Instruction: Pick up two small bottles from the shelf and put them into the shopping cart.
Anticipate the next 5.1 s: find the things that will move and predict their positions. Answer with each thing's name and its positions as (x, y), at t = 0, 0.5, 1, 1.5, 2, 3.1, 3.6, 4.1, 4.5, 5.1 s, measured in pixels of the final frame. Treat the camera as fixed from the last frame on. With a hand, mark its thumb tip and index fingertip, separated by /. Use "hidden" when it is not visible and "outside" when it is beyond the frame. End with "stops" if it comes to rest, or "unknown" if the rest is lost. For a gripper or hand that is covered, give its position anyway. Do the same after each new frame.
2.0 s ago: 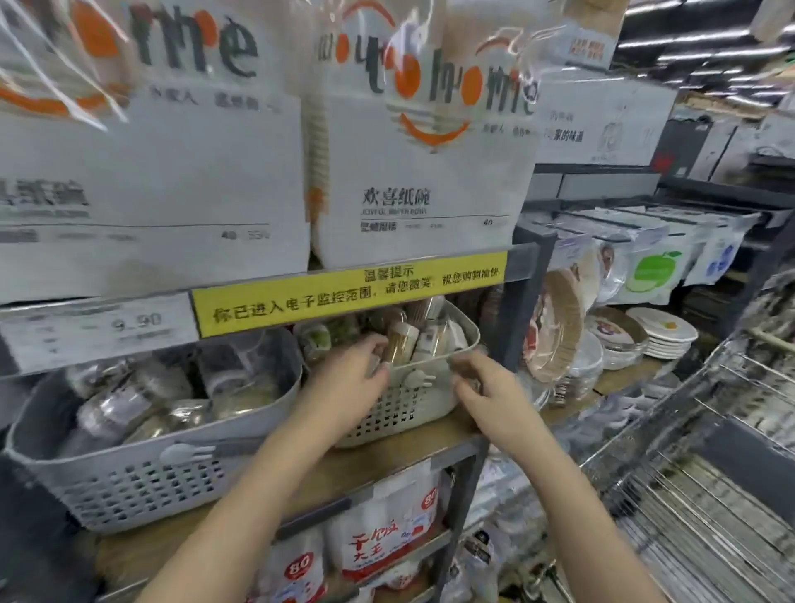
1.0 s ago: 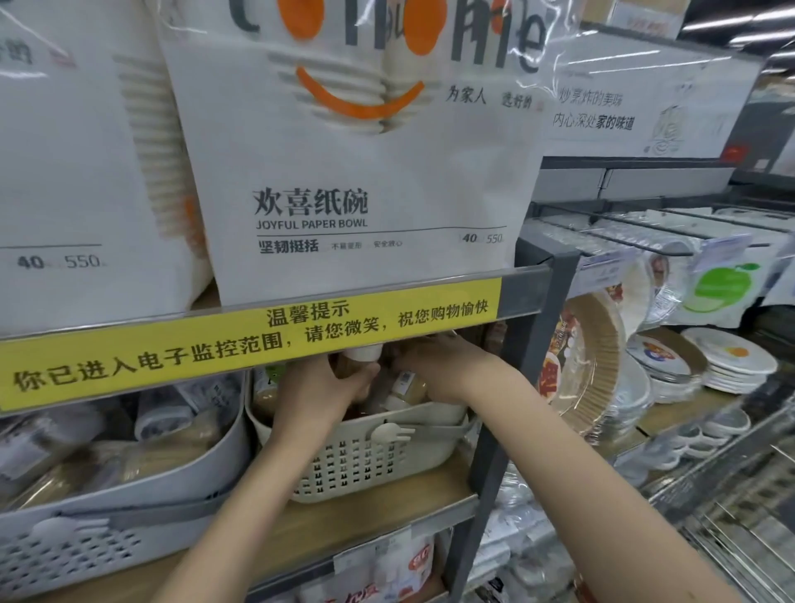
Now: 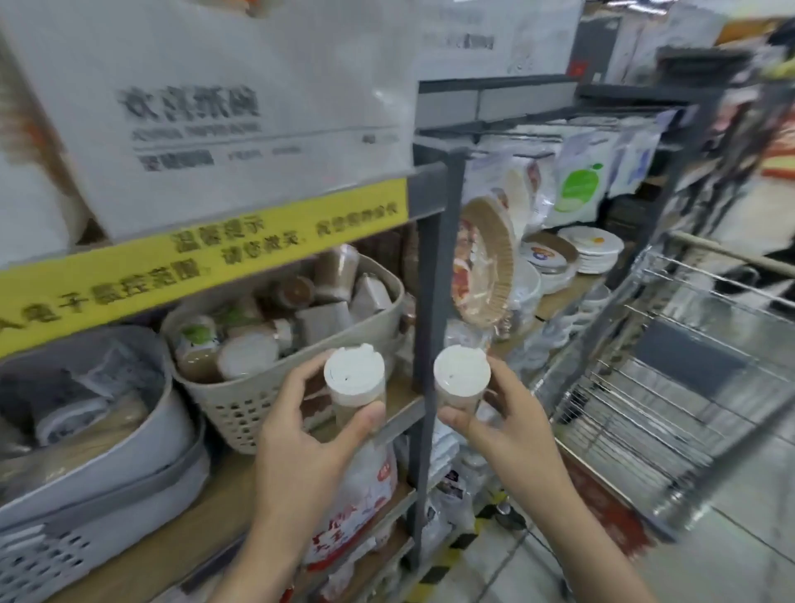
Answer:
white-capped toothpick bottle: (355, 383) (558, 410) (639, 363) (632, 333) (611, 358) (589, 376) (592, 384) (590, 372) stops
white-capped toothpick bottle: (461, 380) (689, 461) (729, 424) (686, 369) (645, 379) (599, 385) (606, 389) (603, 381) stops
left hand: (391, 410)/(347, 355) (580, 422)/(566, 388) (651, 372)/(640, 350) (638, 341)/(633, 325) (620, 361)/(612, 356) (592, 386)/(583, 373) (590, 393)/(586, 381) (589, 385)/(581, 367) (595, 382)/(594, 380) (624, 366)/(621, 370)
right hand: (431, 411)/(450, 355) (667, 461)/(684, 443) (709, 426)/(715, 421) (674, 367)/(681, 367) (637, 379)/(640, 379) (597, 392)/(601, 391) (600, 396)/(606, 390) (598, 383)/(606, 379) (610, 385)/(615, 387) (685, 387)/(686, 392)

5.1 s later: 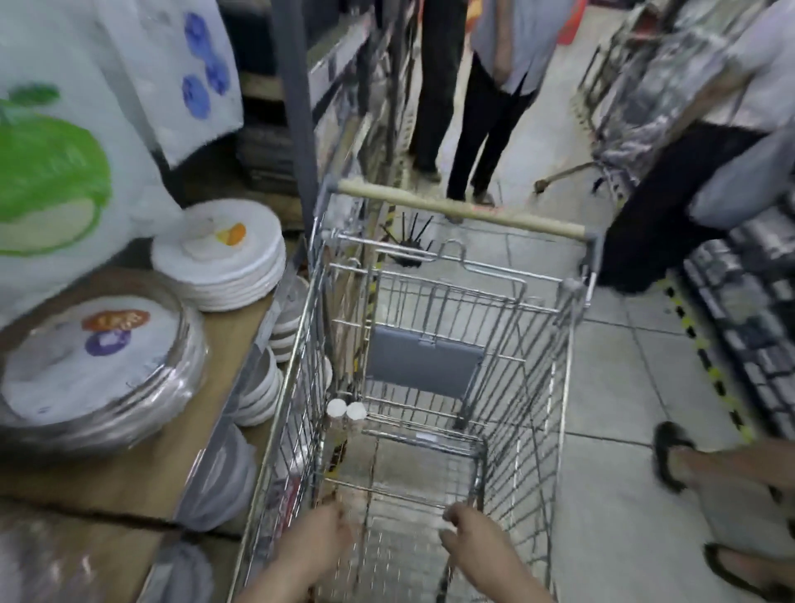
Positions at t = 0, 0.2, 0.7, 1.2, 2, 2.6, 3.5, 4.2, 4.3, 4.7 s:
left hand: (350, 524)/(351, 508) (376, 568)/(376, 537) outside unknown
right hand: (441, 520)/(443, 504) (474, 571)/(472, 547) outside unknown

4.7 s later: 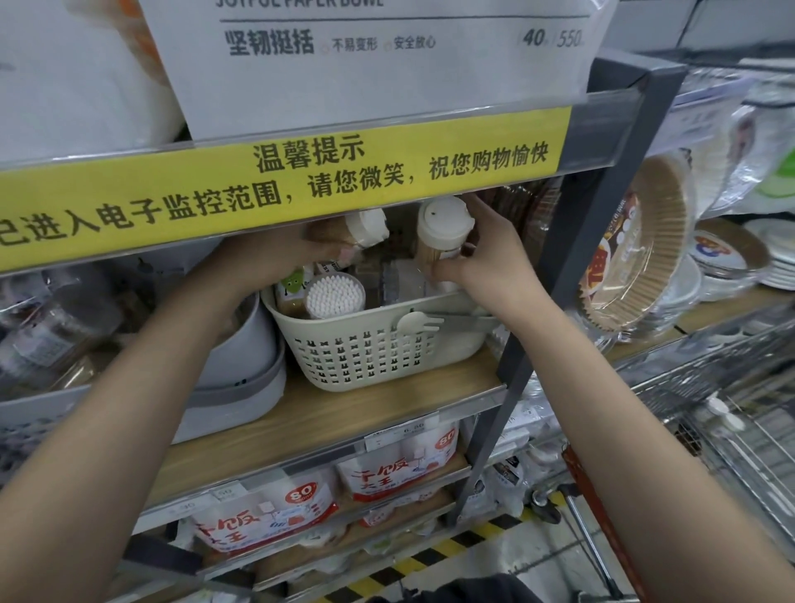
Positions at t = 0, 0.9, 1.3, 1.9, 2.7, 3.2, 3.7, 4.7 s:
white-capped toothpick bottle: (352, 230) (619, 426) (791, 465) (782, 387) outside outside outside (753, 472)
white-capped toothpick bottle: (442, 237) (749, 501) outside outside outside outside outside (743, 440)
left hand: (357, 252)/(355, 194) (634, 474)/(643, 405) outside outside/(782, 372) outside/(790, 385) outside outside (765, 476)/(734, 465)
right hand: (421, 262)/(427, 206) (679, 515)/(745, 470) outside outside outside outside outside (746, 449)/(748, 432)

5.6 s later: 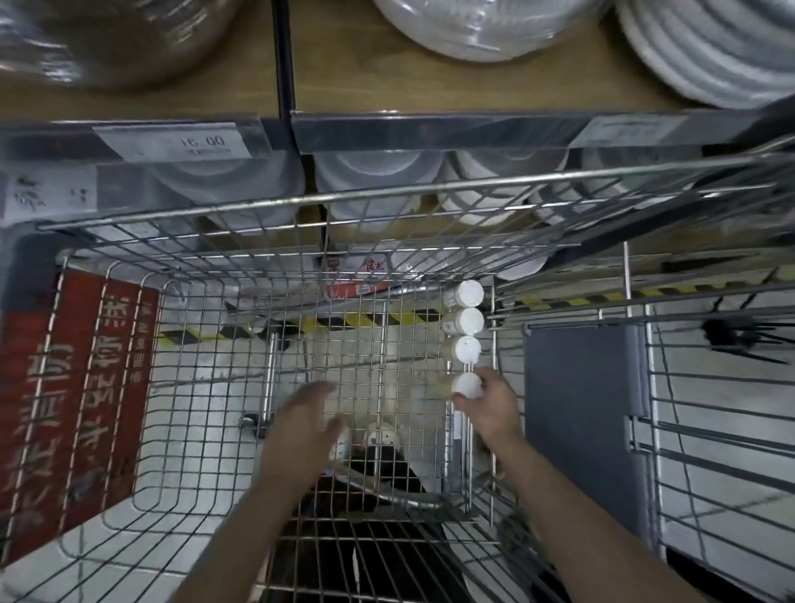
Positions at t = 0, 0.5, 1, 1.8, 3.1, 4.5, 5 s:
right hand: (449, 398)/(465, 378) (456, 386)/(475, 373) (439, 432)/(448, 418) unknown

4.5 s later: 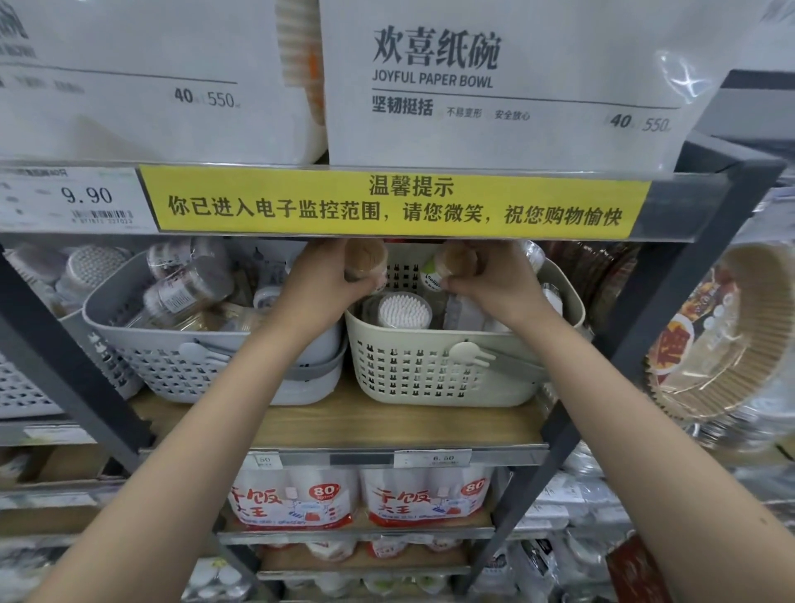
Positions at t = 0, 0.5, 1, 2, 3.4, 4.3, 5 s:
green-labeled toothpick bottle: (364, 260) (376, 288) (516, 381) outside outside outside hidden
green-labeled toothpick bottle: (448, 265) (472, 296) (626, 437) outside outside outside hidden
left hand: (384, 276)/(368, 240) (400, 312)/(382, 257) (560, 434)/(538, 344) outside outside outside outside
right hand: (445, 285)/(449, 259) (463, 322)/(475, 265) (608, 460)/(666, 404) outside outside outside outside

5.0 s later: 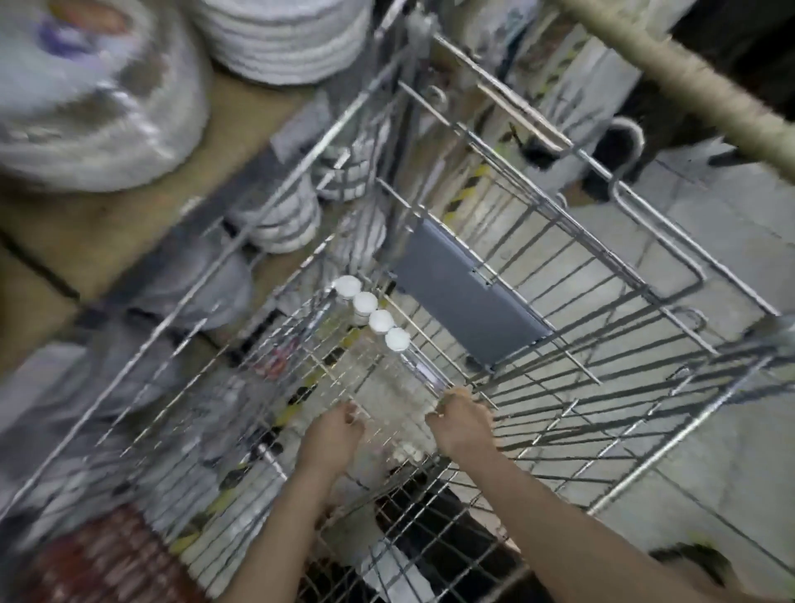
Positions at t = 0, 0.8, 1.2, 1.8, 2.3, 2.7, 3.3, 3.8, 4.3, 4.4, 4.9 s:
left hand: (354, 423)/(352, 408) outside unknown
right hand: (431, 413)/(435, 420) outside unknown

